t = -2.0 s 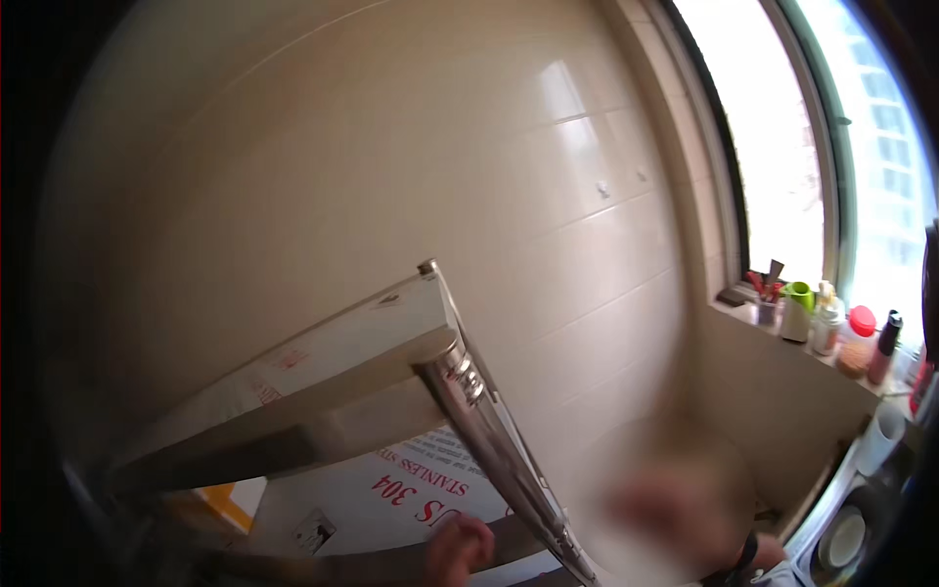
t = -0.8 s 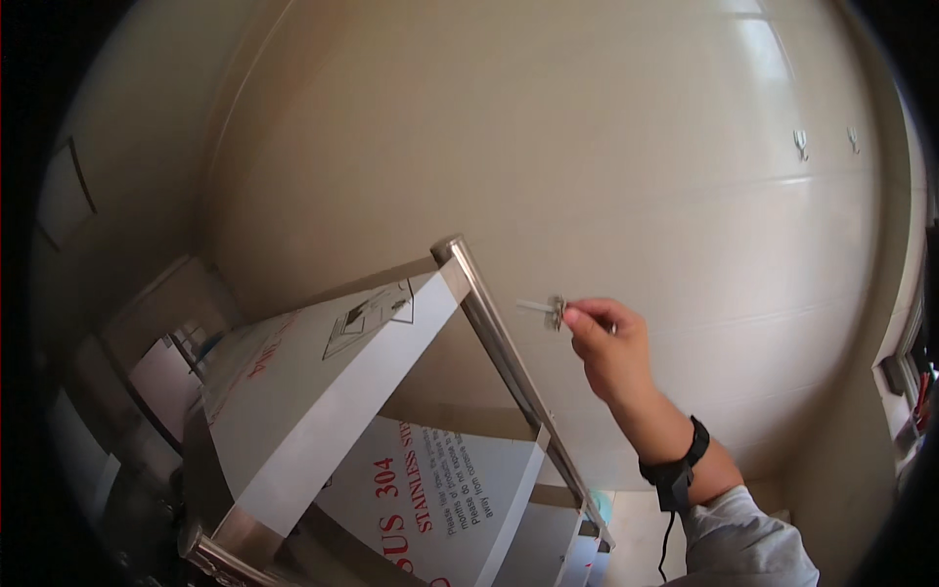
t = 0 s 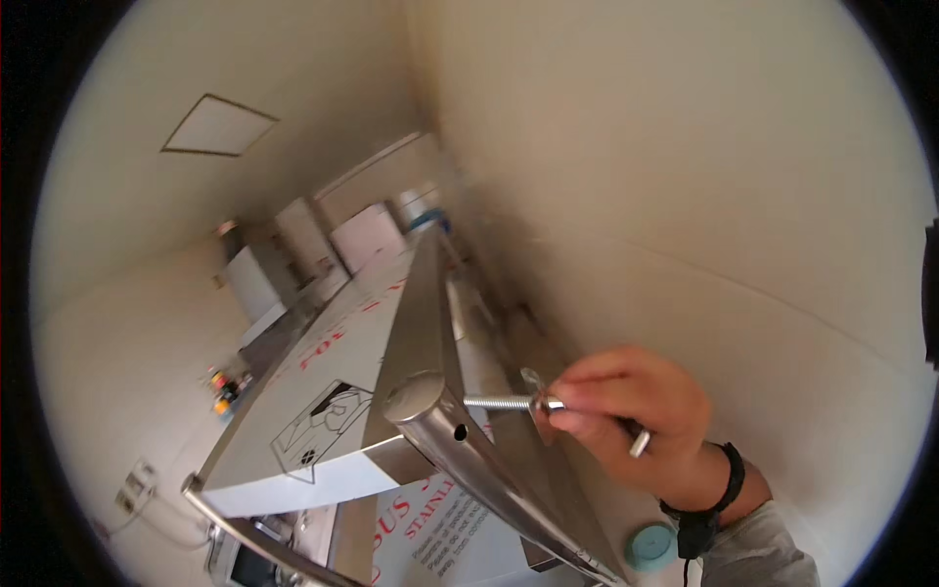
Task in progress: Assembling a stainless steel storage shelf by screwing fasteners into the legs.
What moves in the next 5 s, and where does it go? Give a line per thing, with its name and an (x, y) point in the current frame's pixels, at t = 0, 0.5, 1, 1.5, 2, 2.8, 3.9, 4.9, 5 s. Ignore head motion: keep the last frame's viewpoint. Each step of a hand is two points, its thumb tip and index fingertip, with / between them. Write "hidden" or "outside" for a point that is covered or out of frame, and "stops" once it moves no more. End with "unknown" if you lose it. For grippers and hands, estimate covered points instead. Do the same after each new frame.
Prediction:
steel bolt with curved bracket: (521, 404) (544, 421) (540, 432) (499, 446) (480, 441) (437, 446) (457, 442) stops
L-shaped hex key: (628, 433) (645, 446) (650, 441) (625, 467) (593, 486) (534, 515) (545, 496) (529, 505) (525, 505)
left hand: outside (354, 517)/(368, 455) (337, 525)/(365, 469) (343, 512)/(379, 472) (344, 514)/(393, 469) (358, 494)/(400, 429) (369, 491)/(431, 475) (372, 486)/(418, 444) (369, 488)/(416, 444)
right hand: (556, 428)/(561, 402) (570, 441)/(582, 415) (571, 450)/(590, 410) (526, 470)/(547, 429) (509, 472)/(526, 434) (477, 477)/(454, 453) (484, 457)/(471, 450) (477, 455)/(472, 452) (476, 454)/(470, 452)

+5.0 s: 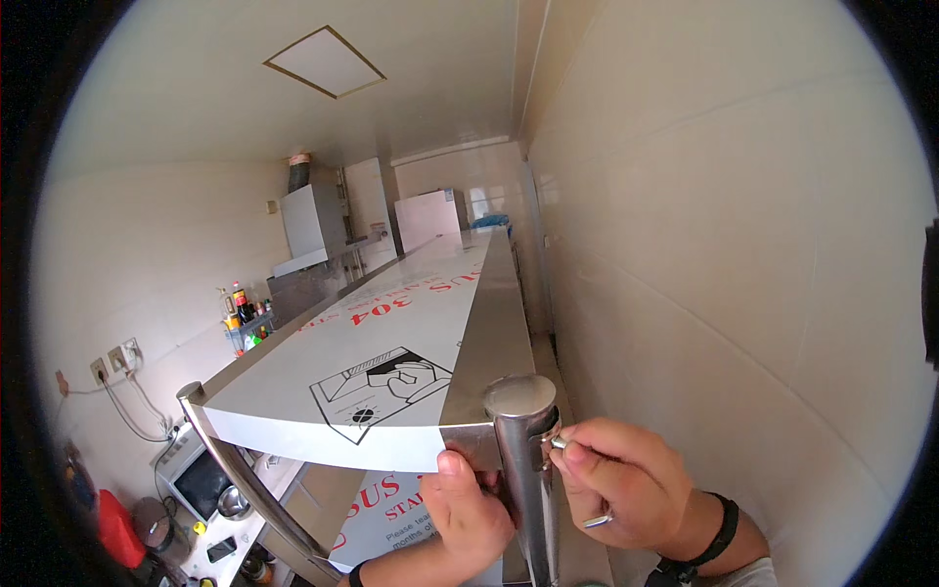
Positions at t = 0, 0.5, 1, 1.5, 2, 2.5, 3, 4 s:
steel bolt with curved bracket: (552, 443) (558, 444) (544, 442) (551, 443) (548, 439) (545, 439) (546, 440) (570, 450)
L-shaped hex key: (599, 514) (620, 512) (617, 508) (594, 519) (591, 514) (586, 521) (595, 523) (639, 517)
left hand: (436, 461)/(484, 434) (452, 458)/(494, 472) (432, 459)/(483, 452) (452, 458)/(499, 431) (456, 454)/(503, 444) (452, 454)/(494, 429) (463, 456)/(491, 433) (462, 460)/(500, 432)
right hand: (564, 460)/(576, 455) (569, 455)/(580, 453) (569, 469)/(582, 448) (566, 459)/(574, 445) (573, 464)/(571, 444) (575, 462)/(568, 442) (575, 470)/(573, 434) (586, 456)/(594, 443)

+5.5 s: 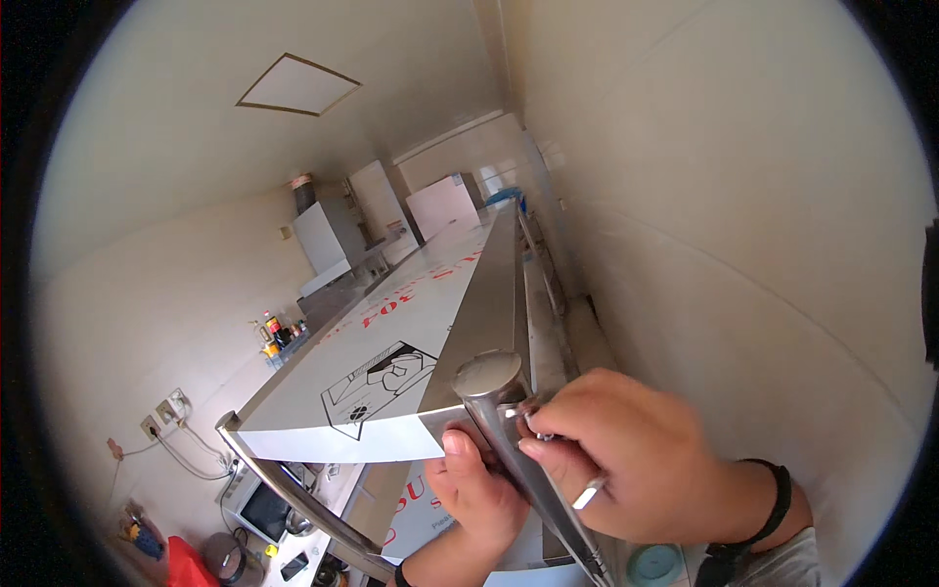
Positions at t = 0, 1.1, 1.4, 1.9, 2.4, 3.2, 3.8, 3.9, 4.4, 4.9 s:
steel bolt with curved bracket: (525, 418) (536, 405) (550, 431) (601, 434) (645, 436) (625, 437) (595, 442) (588, 441) (549, 431) (531, 418)
L-shaped hex key: (590, 492) (632, 366) (640, 371) (682, 415) (715, 382) (696, 383) (686, 385) (679, 389) (650, 395) (630, 384)
left hand: (449, 439)/(490, 405) (442, 432)/(498, 396) (443, 438)/(492, 392) (424, 461)/(461, 410) (421, 460)/(444, 412) (420, 457)/(448, 410) (413, 454)/(461, 410) (423, 455)/(459, 404) (437, 452)/(464, 393) (439, 447)/(479, 391)
right hand: (543, 446)/(555, 414) (552, 419)/(550, 394) (577, 459)/(567, 419) (646, 512)/(631, 471) (696, 455)/(668, 411) (679, 455)/(651, 410) (639, 458)/(624, 413) (623, 464)/(609, 418) (577, 452)/(559, 412) (557, 438)/(547, 402)

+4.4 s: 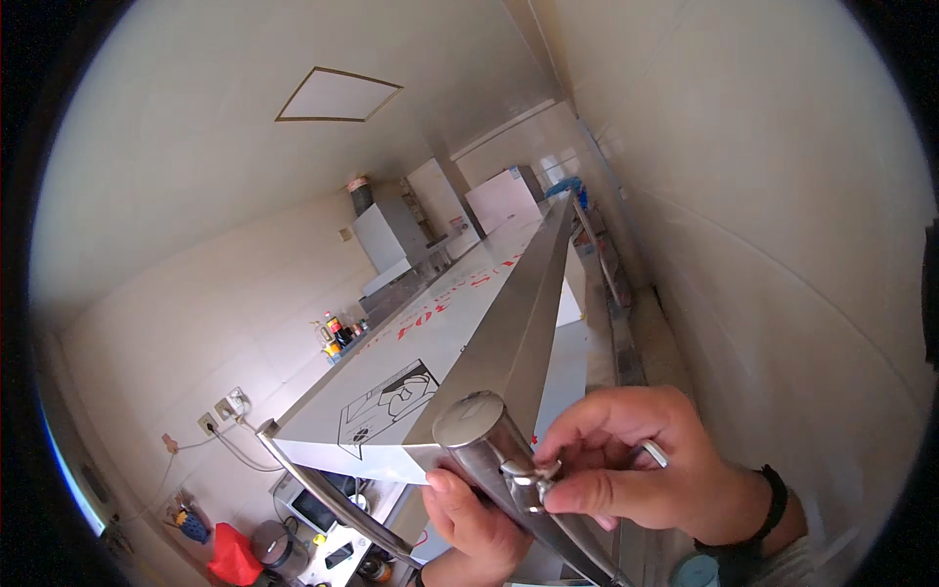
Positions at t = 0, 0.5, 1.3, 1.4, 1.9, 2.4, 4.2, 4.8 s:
steel bolt with curved bracket: (530, 481) (516, 464) (510, 472) (513, 473) (506, 476) (497, 472) (580, 454) (576, 451)
L-shaped hex key: (653, 452) (634, 435) (629, 478) (630, 476) (621, 487) (569, 566) (598, 524) (596, 550)
left hand: (428, 483)/(472, 421) (429, 479)/(482, 422) (430, 474)/(477, 421) (428, 471)/(482, 427) (414, 472)/(458, 420) (435, 467)/(492, 459) (482, 459)/(507, 459) (484, 463)/(510, 465)
right hand: (557, 507)/(545, 461) (541, 487)/(537, 448) (536, 487)/(541, 461) (536, 489)/(541, 460) (530, 488)/(548, 446) (537, 506)/(530, 483) (574, 458)/(589, 443) (584, 456)/(572, 447)

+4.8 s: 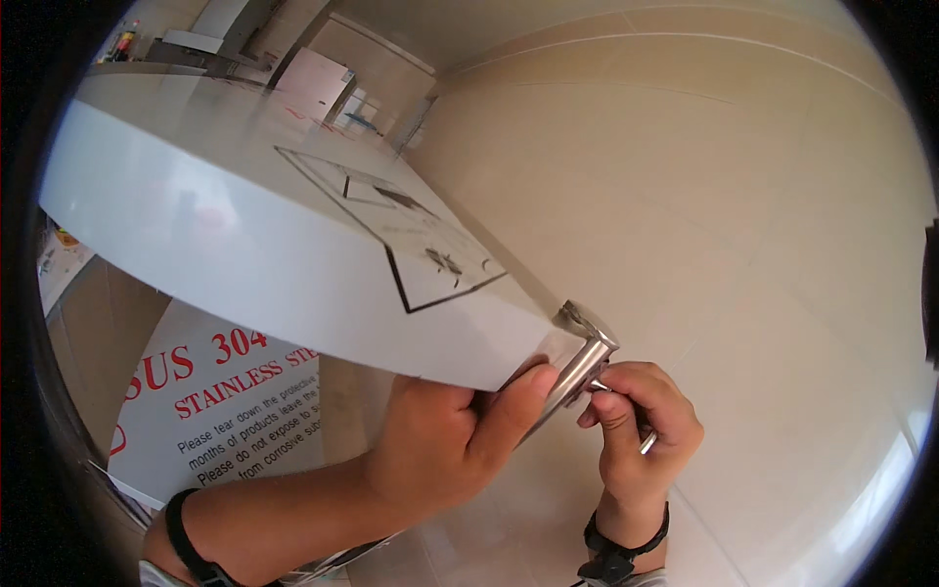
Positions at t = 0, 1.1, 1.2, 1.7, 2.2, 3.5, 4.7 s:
steel bolt with curved bracket: (590, 383) (592, 386) (591, 379) (588, 376) (575, 374) (560, 384) (545, 369)
L-shaped hex key: (647, 440) (653, 408) hidden hidden hidden hidden hidden
left hand: (543, 374)/(533, 382) (543, 369)/(541, 381) (548, 368)/(537, 374) (509, 395)/(514, 401) (423, 357)/(423, 345) (349, 373)/(358, 367) (407, 297)/(428, 291)
right hand: (599, 387)/(604, 378) (599, 390)/(601, 379) (583, 386)/(593, 380) (602, 388)/(547, 321) (605, 382)/(526, 300) (574, 377)/(523, 299) (538, 365)/(514, 291)

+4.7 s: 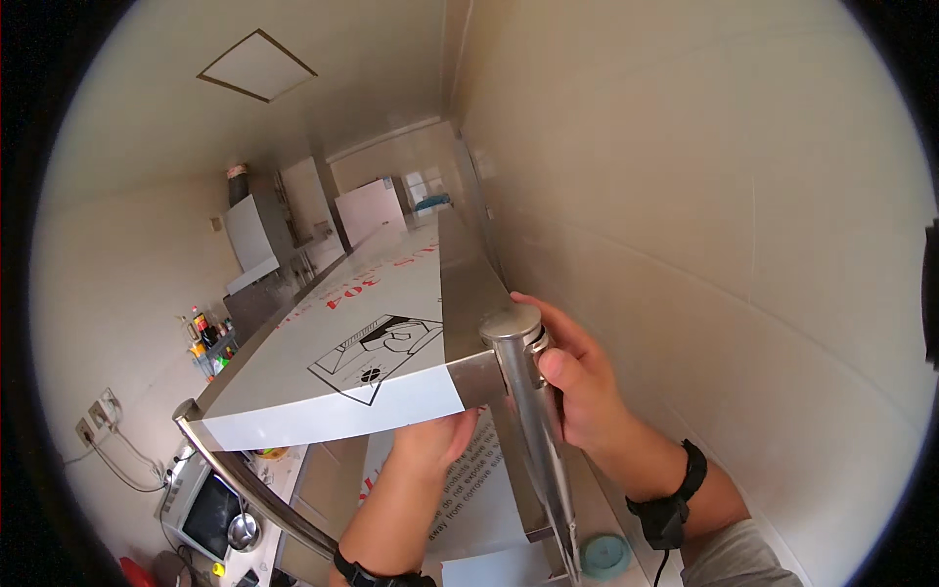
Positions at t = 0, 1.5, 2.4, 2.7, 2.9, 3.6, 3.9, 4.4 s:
L-shaped hex key: hidden hidden hidden hidden (607, 509) (566, 356) (554, 366) (581, 295)
left hand: (440, 366)/(460, 349) (423, 345)/(446, 340) (432, 359)/(451, 339) (550, 434)/(497, 369) (569, 419)/(503, 370) (564, 410)/(511, 380) (560, 414)/(509, 384) (565, 412)/(513, 375)
right hand: (537, 359)/(518, 303) (542, 357)/(516, 307) (602, 356)/(577, 319) (588, 494)/(583, 491) (600, 492)/(593, 493) (595, 363)/(585, 352) (595, 372)/(579, 357) (595, 377)/(579, 353)

